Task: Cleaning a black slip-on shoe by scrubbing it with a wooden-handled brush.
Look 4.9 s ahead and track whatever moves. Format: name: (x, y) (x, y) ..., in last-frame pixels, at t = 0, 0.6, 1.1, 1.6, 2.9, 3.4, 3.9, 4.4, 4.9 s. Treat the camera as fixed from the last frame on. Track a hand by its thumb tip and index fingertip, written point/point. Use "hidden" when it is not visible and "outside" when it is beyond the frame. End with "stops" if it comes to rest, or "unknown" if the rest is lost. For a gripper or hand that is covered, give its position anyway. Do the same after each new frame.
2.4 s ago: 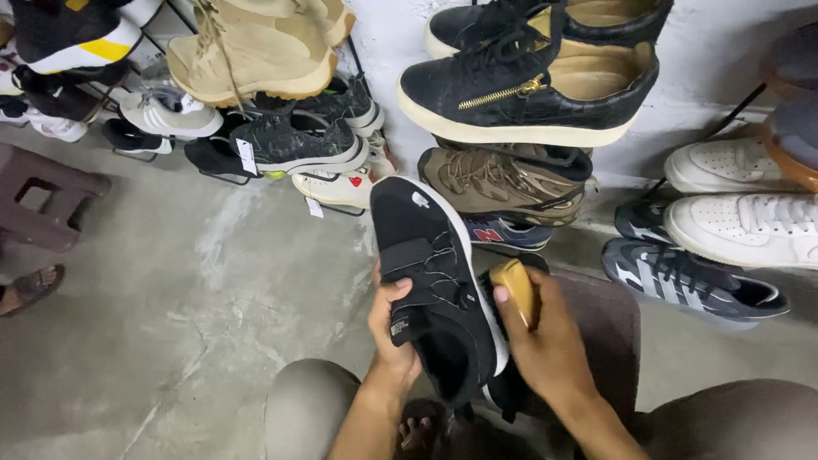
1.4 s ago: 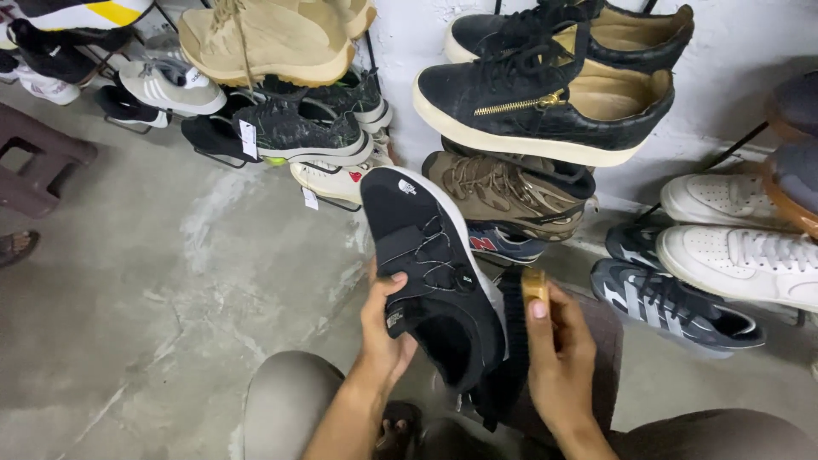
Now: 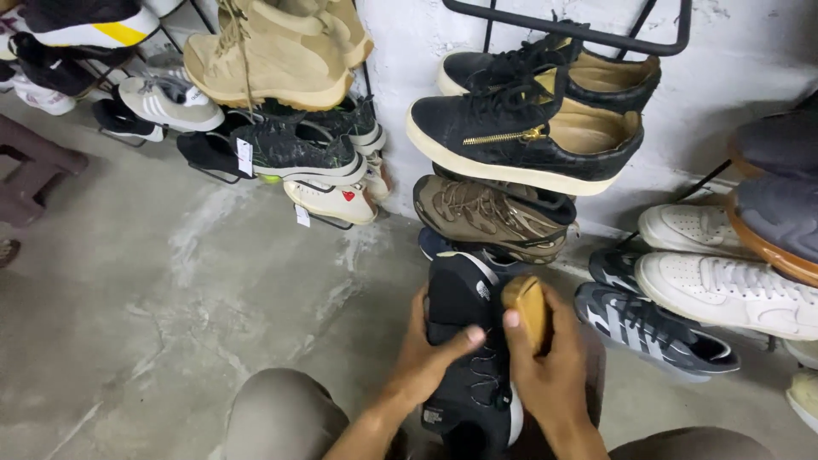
black slip-on shoe with white sole: (470, 355) (469, 366) (468, 369) (461, 369) (457, 371) (443, 364) (441, 357) (442, 354) (435, 347)
wooden-handled shoe brush: (525, 312) (527, 308) (546, 299) (522, 312) (519, 300) (519, 301) (501, 323) (504, 313) (505, 304)
left hand: (478, 331)/(444, 281) (486, 330)/(460, 286) (484, 327)/(454, 287) (483, 333)/(453, 290) (480, 333)/(455, 291) (460, 311)/(433, 285) (443, 302)/(427, 287) (439, 298)/(426, 280) (419, 287)/(413, 273)
right hand: (512, 318)/(537, 285) (518, 308)/(539, 282) (540, 299)/(558, 272) (510, 318)/(532, 280) (512, 307)/(527, 265) (502, 301)/(535, 273) (494, 335)/(497, 299) (490, 319)/(510, 289) (517, 297)/(507, 288)

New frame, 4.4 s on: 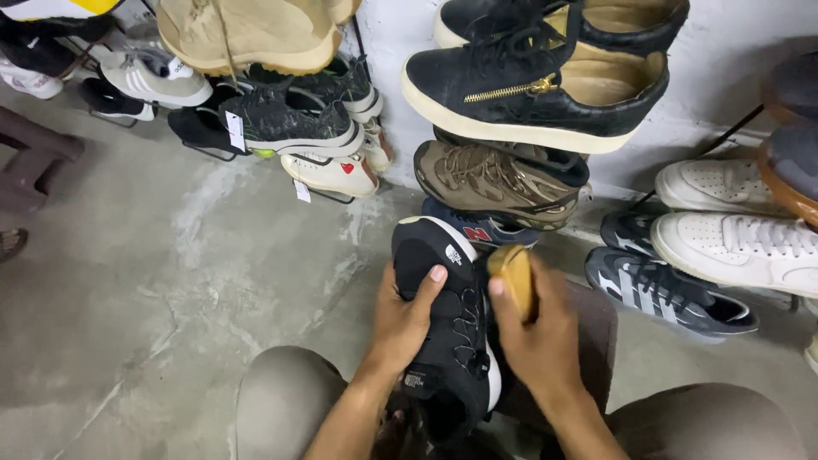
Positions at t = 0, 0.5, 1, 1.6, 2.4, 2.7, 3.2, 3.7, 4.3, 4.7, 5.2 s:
black slip-on shoe with white sole: (447, 326) (440, 320) (426, 306) (441, 307) (452, 301) (461, 299) (447, 288) (414, 274) (396, 266) stops
wooden-handled shoe brush: (511, 281) (513, 272) (485, 291) (506, 288) (517, 258) (513, 258) (492, 278) (493, 284) (497, 274) (495, 276) (482, 295)
left hand: (443, 269)/(429, 250) (421, 258)/(414, 244) (391, 253)/(378, 258) (448, 316)/(383, 243) (457, 314)/(402, 232) (466, 310)/(413, 233) (449, 291)/(408, 236) (402, 286)/(389, 248) (382, 282)/(374, 275) (391, 275)/(367, 252) (389, 271)/(396, 262)
right hand: (497, 288)/(518, 256) (525, 264)/(514, 255) (473, 289)/(476, 284) (493, 287)/(497, 279) (502, 277)/(525, 223) (501, 278)/(522, 226) (478, 297)/(485, 245) (480, 299)/(494, 260) (482, 287)/(500, 250) (480, 290)/(499, 252) (464, 317)/(476, 260)

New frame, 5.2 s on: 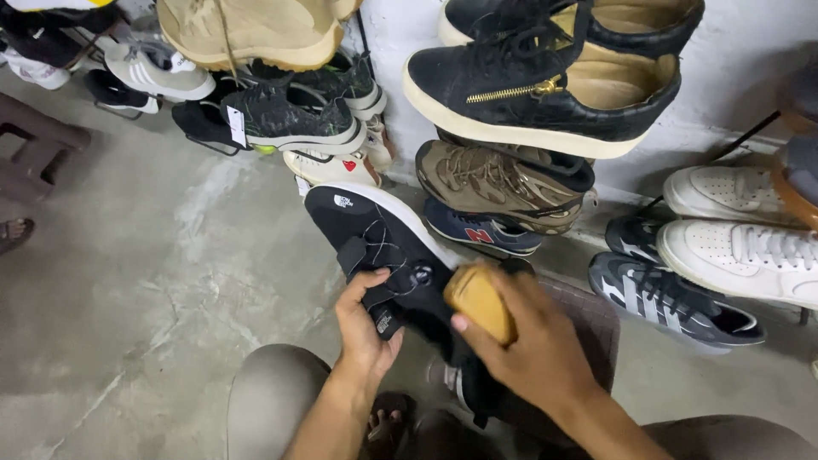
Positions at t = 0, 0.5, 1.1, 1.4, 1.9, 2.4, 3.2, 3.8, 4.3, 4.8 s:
black slip-on shoe with white sole: (394, 266) (394, 267) (380, 266) (376, 265) (368, 268) (369, 266) (405, 274) (449, 304) (460, 313) (457, 307)
wooden-handled shoe brush: (479, 302) (492, 281) (472, 318) (479, 305) (456, 331) (468, 314) (489, 283) (490, 283) (523, 253) (497, 271)
left hand: (385, 274)/(393, 264) (389, 276)/(377, 258) (362, 274)/(367, 260) (352, 273)/(359, 254) (341, 274)/(350, 254) (347, 276)/(359, 253) (394, 285)/(381, 266) (452, 316)/(423, 264) (472, 333)/(432, 257) (462, 338)/(424, 256)
right hand: (461, 324)/(475, 265) (473, 295)/(504, 249) (456, 338)/(473, 282) (464, 320)/(485, 263) (444, 357)/(460, 294) (458, 336)/(471, 277) (482, 295)/(488, 241) (475, 306)/(487, 246) (508, 269)/(531, 212) (484, 294)/(503, 239)

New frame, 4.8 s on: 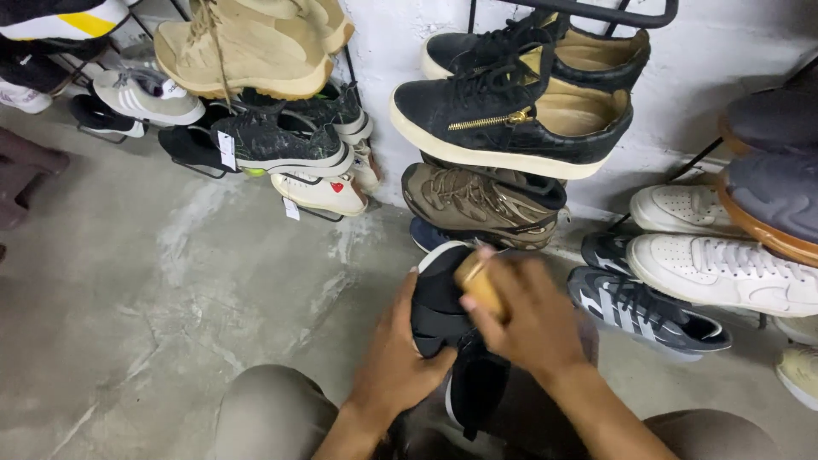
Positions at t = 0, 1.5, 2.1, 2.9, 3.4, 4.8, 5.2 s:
black slip-on shoe with white sole: (444, 319) (438, 331) (448, 347) (458, 351) (456, 356) (457, 357) (465, 358)
wooden-handled shoe brush: (481, 284) (494, 279) (499, 278) (500, 266) (489, 284) (481, 295) (498, 271)
left hand: (449, 348)/(412, 271) (405, 279)/(405, 265) (452, 311)/(427, 287) (468, 322)/(447, 295) (465, 325)/(447, 297) (466, 319)/(445, 293) (487, 328)/(451, 291)
right hand: (469, 306)/(485, 254) (497, 288)/(511, 241) (480, 296)/(506, 249) (482, 284)/(509, 233) (469, 300)/(495, 250) (460, 319)/(474, 263) (477, 282)/(501, 235)

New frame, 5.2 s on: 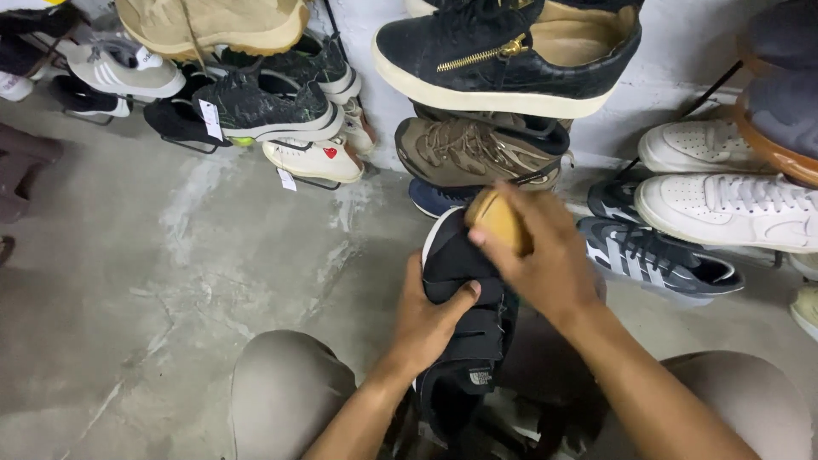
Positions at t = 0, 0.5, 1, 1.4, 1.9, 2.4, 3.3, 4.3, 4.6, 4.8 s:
black slip-on shoe with white sole: (467, 313) (454, 324) (441, 363) (434, 328) (420, 317) (419, 314) (428, 314) stops
wooden-handled shoe brush: (497, 221) (499, 219) (482, 247) (494, 216) (478, 207) (459, 225) (454, 247) (477, 207) (469, 212) (455, 238)
left hand: (488, 280)/(450, 247) (482, 296)/(441, 255) (459, 327)/(413, 288) (456, 295)/(418, 257) (434, 282)/(409, 250) (429, 277)/(411, 254) (433, 275)/(418, 249) stops
right hand: (475, 235)/(498, 183) (476, 224)/(505, 180) (458, 261)/(486, 210) (471, 222)/(502, 181) (463, 209)/(488, 170) (447, 238)/(461, 189) (442, 269)/(448, 212) (461, 216)/(487, 171) (454, 220)/(481, 177) (438, 256)/(450, 204)

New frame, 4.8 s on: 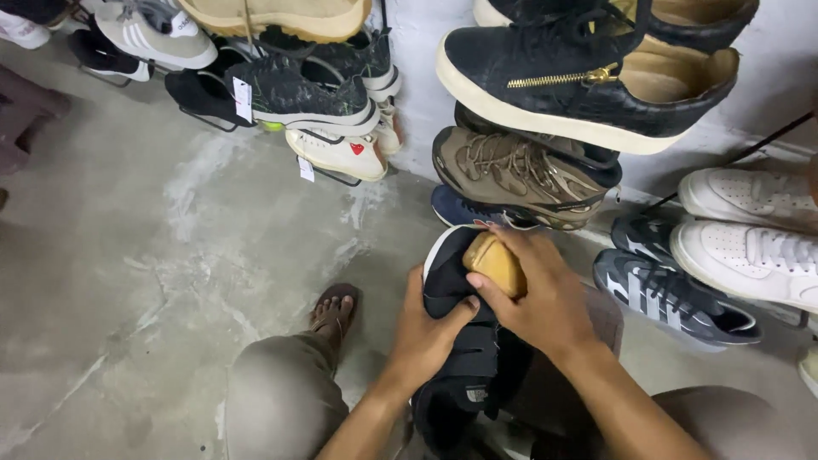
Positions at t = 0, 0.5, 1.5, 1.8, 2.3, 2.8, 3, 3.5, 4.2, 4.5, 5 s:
black slip-on shoe with white sole: (460, 339) (462, 332) (444, 309) (437, 303) (423, 306) (417, 304) (435, 308) (456, 324) (460, 328) (467, 336) (465, 337)
wooden-handled shoe brush: (495, 263) (519, 235) (501, 259) (490, 269) (494, 272) (482, 294) (486, 283) (510, 259) (528, 249) (537, 242) (529, 268)
left hand: (475, 296)/(455, 268) (472, 293)/(450, 262) (434, 266)/(415, 256) (423, 262)/(406, 250) (402, 266)/(381, 236) (385, 261)/(410, 259) (413, 278)/(416, 254) (437, 292)/(444, 292) (456, 308)/(444, 271) (467, 315)/(458, 275) (479, 320)/(458, 280)
right hand: (474, 279)/(495, 227) (500, 240)/(531, 203) (483, 264)/(499, 224) (483, 273)/(493, 236) (493, 270)/(494, 243) (495, 281)/(485, 252) (493, 279)/(487, 250) (512, 258)/(511, 230) (517, 256)/(528, 215) (530, 242)/(541, 208) (518, 287)/(528, 245)

